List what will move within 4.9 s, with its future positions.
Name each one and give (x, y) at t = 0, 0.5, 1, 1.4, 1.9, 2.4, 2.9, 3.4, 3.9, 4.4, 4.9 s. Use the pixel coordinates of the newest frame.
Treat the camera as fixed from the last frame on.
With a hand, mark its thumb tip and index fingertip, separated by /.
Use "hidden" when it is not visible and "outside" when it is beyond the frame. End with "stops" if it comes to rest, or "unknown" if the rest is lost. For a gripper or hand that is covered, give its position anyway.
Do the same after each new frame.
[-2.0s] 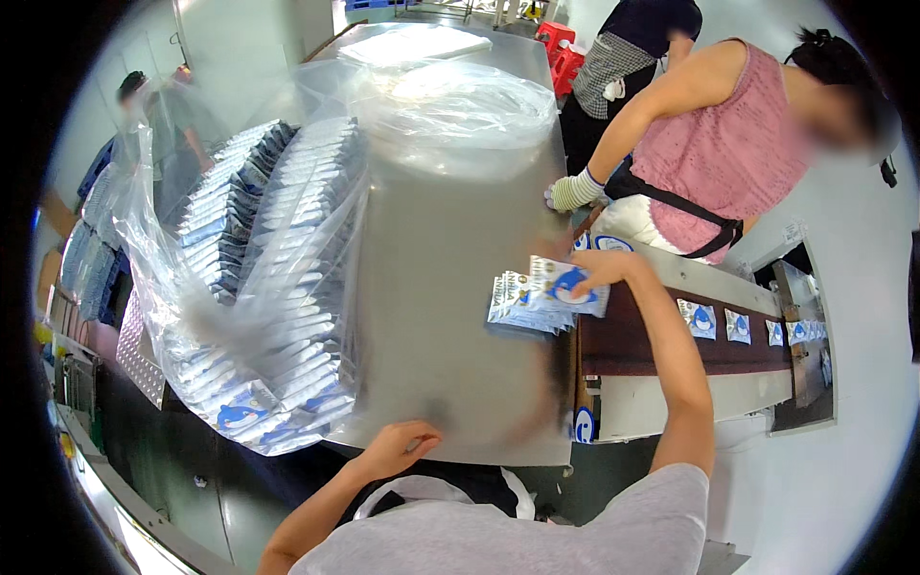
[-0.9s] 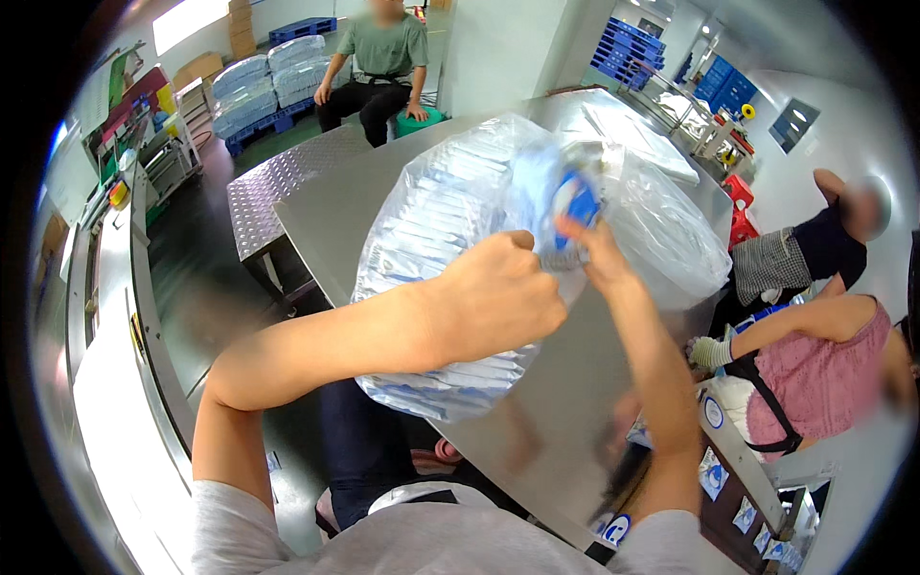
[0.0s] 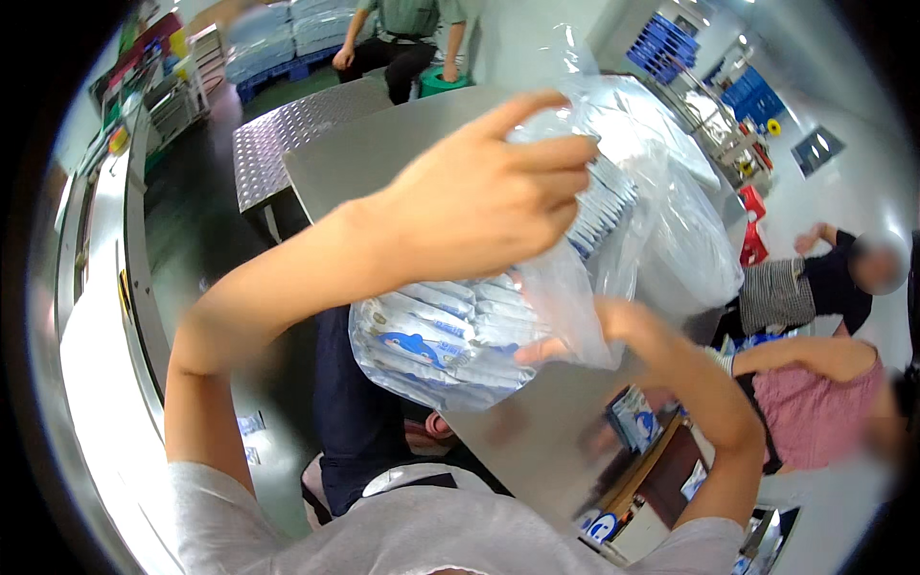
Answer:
large clear plastic bag of packets: (489, 280) (498, 258) (481, 239) (496, 244) (514, 248) (516, 250) (494, 243) (513, 255) (501, 239) stops
stack of blue whale packets: (632, 420) (632, 420) (632, 420) (632, 420) (641, 417) (591, 435) (676, 234) (526, 266) hidden hidden hidden
left hand: (520, 232)/(534, 213) (542, 293)/(541, 280) (520, 287)/(508, 285) (510, 288)/(488, 280) (529, 306)/(518, 297) (536, 336)/(530, 312) (534, 364)/(540, 314) (547, 232)/(515, 221) (552, 290)/(562, 255) (538, 291)/(557, 254) (542, 295)/(549, 254)
right hand: (519, 344)/(510, 288) (576, 324)/(573, 325) (606, 304)/(608, 275) (722, 426)/(722, 410) (657, 437)/(659, 415) (580, 459)/(615, 422) (654, 275)/(677, 239) (516, 286)/(535, 243) (564, 408)/(565, 409) (544, 405)/(551, 404) (543, 406)/(551, 404)

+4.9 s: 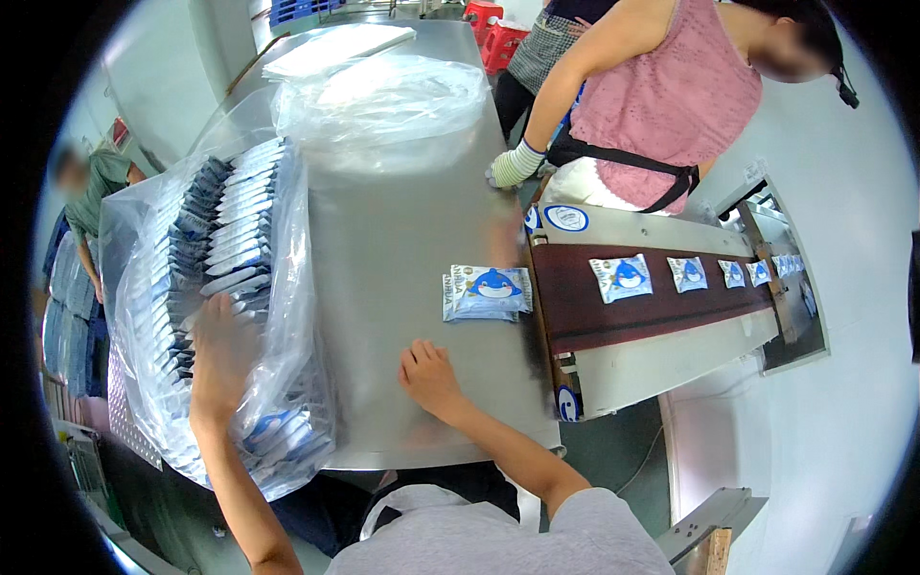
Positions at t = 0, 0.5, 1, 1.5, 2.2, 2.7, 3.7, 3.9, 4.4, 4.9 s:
stack of blue whale packets: (486, 292) (486, 292) (486, 292) (491, 295) (348, 283) (214, 272) hidden hidden hidden hidden
left hand: (248, 334)/(228, 297) (246, 334)/(224, 297) (252, 332)/(226, 297) (249, 333)/(225, 298) (269, 324)/(237, 291) (262, 332)/(241, 308) (213, 251)/(208, 237) stops
right hand: (405, 368)/(409, 360) (408, 370)/(411, 363) (538, 242)/(529, 230) (506, 297)/(494, 282) (429, 288)/(407, 259) (225, 261)/(224, 222) (407, 376)/(412, 368) (407, 377)/(412, 370) (599, 243)/(597, 231) (541, 270)/(540, 250)

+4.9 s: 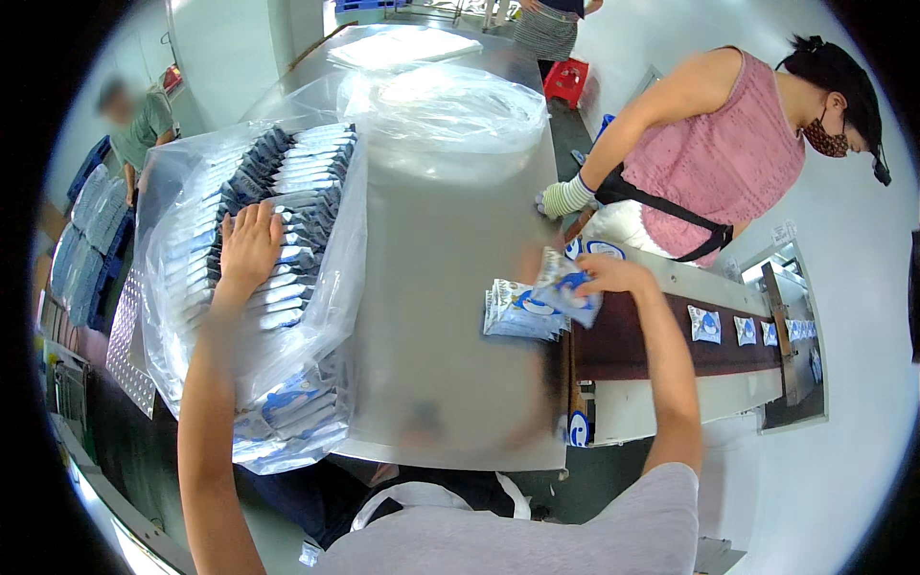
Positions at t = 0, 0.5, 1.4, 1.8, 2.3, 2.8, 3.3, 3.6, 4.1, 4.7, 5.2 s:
stack of blue whale packets: (535, 305) (475, 374) (296, 175) hidden hidden hidden hidden hidden hidden hidden hidden
stack of blue whale packets: hidden hidden hidden (523, 311) (523, 311) (523, 311) (523, 311) (523, 311) (523, 311) (473, 363) (364, 99)
left hand: (275, 218)/(267, 207) (291, 217)/(279, 210) (278, 175)/(260, 154) (305, 178)/(296, 162) (289, 178)/(286, 160) stops
right hand: (577, 300)/(579, 281) (503, 394)/(500, 340) (299, 154)/(303, 154) (453, 319)/(457, 318) (450, 357)/(455, 354) (448, 356)/(455, 351) (451, 358)/(457, 352) (609, 289)/(602, 279) (594, 303)/(605, 293) (487, 391)/(492, 336) (345, 133)/(364, 57)

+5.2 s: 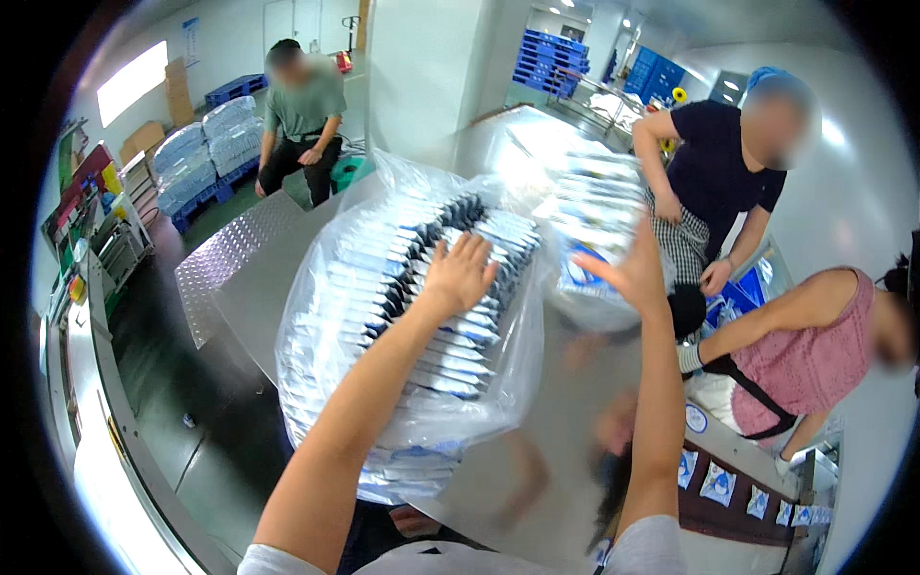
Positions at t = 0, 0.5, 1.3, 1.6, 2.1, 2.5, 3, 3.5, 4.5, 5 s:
stack of blue whale packets: (597, 230) (501, 232) (497, 238) (495, 230) hidden hidden hidden hidden hidden hidden
stack of blue whale packets: hidden hidden hidden (670, 465) (670, 465) (670, 465) (670, 465) (670, 465) (593, 505) (565, 516)
left hand: (494, 264)/(485, 241) (504, 265)/(487, 244) (491, 266)/(482, 237) (482, 261)/(475, 235) (468, 233)/(468, 207) (456, 224)/(455, 204) (542, 571)/(566, 542) (502, 565)/(505, 553) (566, 493)/(565, 486) (507, 496)/(519, 491)
right hand: (579, 257)/(616, 197) (483, 225)/(501, 201) (511, 261)/(510, 247) (558, 438)/(561, 444) (535, 472)/(542, 470) (533, 472)/(539, 470) (631, 490)/(635, 485) (701, 494)/(705, 480) (547, 516)/(577, 473) (621, 478)/(625, 454)

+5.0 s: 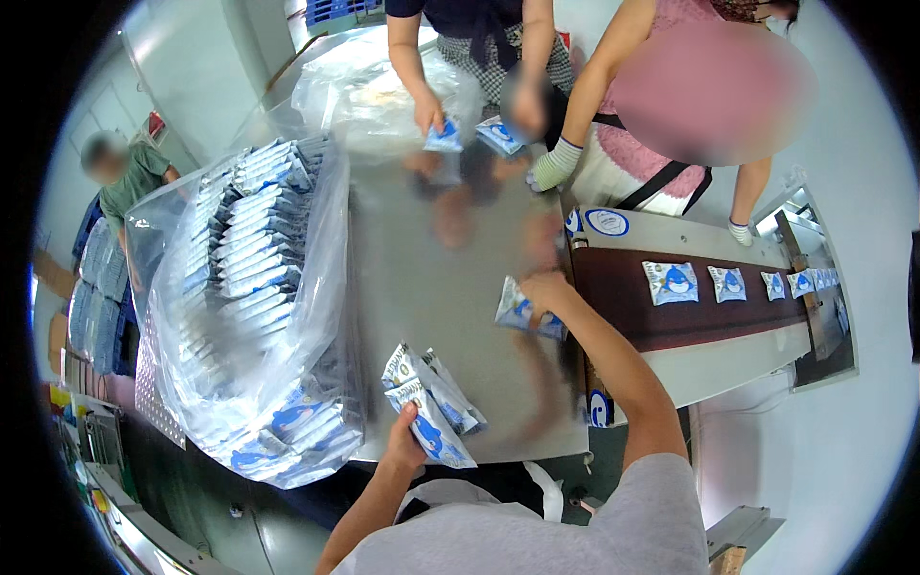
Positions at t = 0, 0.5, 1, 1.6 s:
stack of blue whale packets: (430, 405) (439, 375) (422, 386) (418, 346)
left hand: (408, 405)/(430, 391) (450, 422)/(401, 342) (447, 422)/(424, 366) (443, 362)/(417, 321)
right hand: (538, 321)/(528, 294) (442, 422)/(456, 340) (430, 429)/(444, 354) (430, 375)/(430, 347)

